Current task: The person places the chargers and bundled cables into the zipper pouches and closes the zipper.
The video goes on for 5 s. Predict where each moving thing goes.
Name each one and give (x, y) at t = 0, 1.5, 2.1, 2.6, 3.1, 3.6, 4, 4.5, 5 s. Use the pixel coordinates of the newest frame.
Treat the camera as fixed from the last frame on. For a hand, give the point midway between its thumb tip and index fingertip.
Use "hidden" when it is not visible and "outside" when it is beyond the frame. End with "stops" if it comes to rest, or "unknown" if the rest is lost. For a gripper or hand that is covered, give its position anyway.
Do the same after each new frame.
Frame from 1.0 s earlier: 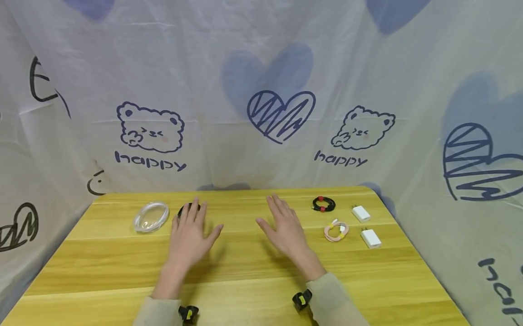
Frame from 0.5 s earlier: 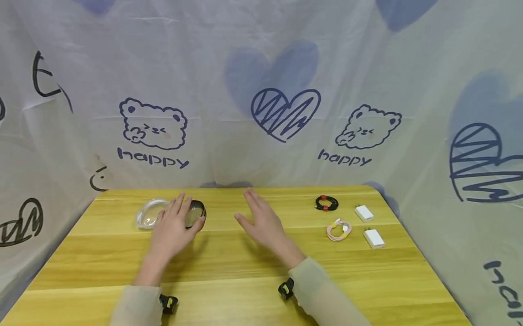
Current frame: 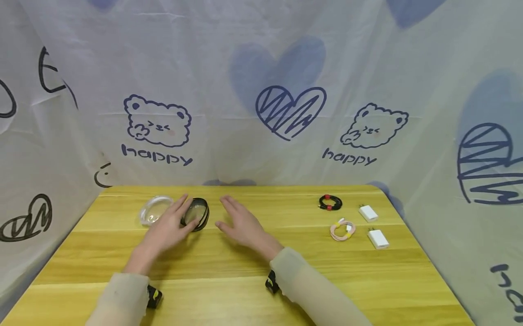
black-rimmed clear zipper pouch: (195, 214) (216, 225) (238, 235) (251, 245) (254, 254) stops
left hand: (197, 206) (216, 220) (234, 231) (246, 241) (250, 251) (258, 250) (258, 249) stops
right hand: (219, 207) (224, 220) (245, 229) (257, 238) (261, 247) (262, 246) (274, 237) (312, 217) (331, 218)

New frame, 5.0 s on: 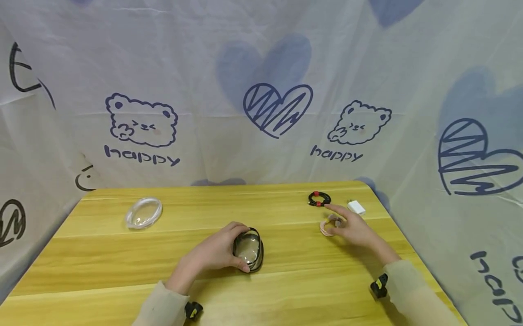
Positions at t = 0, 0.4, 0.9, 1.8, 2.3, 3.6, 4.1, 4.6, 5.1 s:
coiled pink cable: (330, 225) (330, 226) (326, 228) (299, 222) (277, 218) (266, 234) (266, 235) (261, 239) (256, 247)
right hand: (321, 214) (320, 220) (319, 223) (292, 220) (271, 217) (258, 224) (265, 223) (260, 226) (256, 230)

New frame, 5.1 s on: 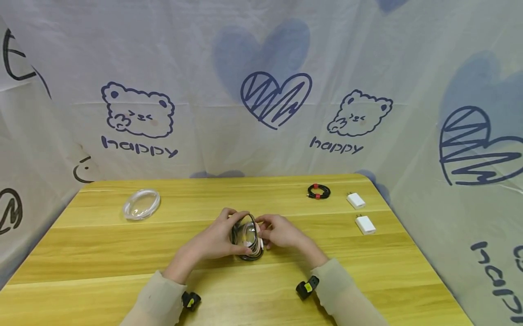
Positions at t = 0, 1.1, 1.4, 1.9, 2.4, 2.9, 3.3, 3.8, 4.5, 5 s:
right hand: (254, 223) (257, 235) (255, 232) (256, 233) (269, 212) (307, 198) (335, 202) (353, 212) (353, 222) (348, 222)

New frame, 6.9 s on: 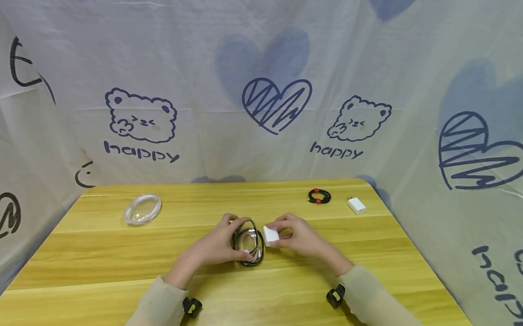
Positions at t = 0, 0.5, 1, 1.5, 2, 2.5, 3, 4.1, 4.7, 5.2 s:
white charger plug: (270, 235) (256, 238) (248, 238) stops
right hand: (266, 232) (255, 235) (251, 236) (256, 233) (263, 223) (255, 226) (258, 228) (257, 225) (260, 229) (260, 215)

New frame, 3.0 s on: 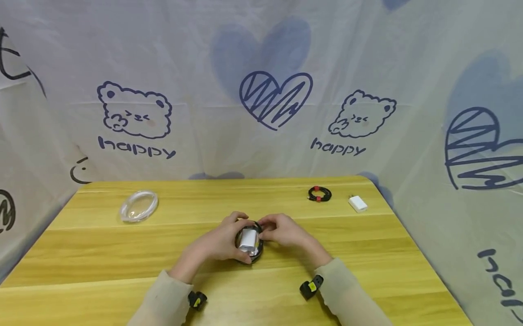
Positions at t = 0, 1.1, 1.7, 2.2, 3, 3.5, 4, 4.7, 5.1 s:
right hand: (256, 227) (255, 224) (258, 228) (258, 213) (252, 217) stops

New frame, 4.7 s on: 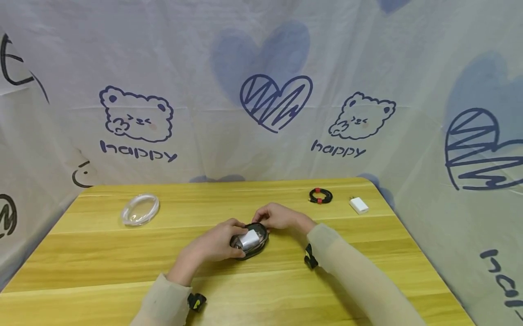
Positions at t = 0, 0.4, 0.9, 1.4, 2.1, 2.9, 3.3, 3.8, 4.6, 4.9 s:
right hand: (255, 223) (256, 223) (258, 222) (264, 226) (263, 224) (267, 228) (267, 230) (268, 234) (266, 232) (263, 226)

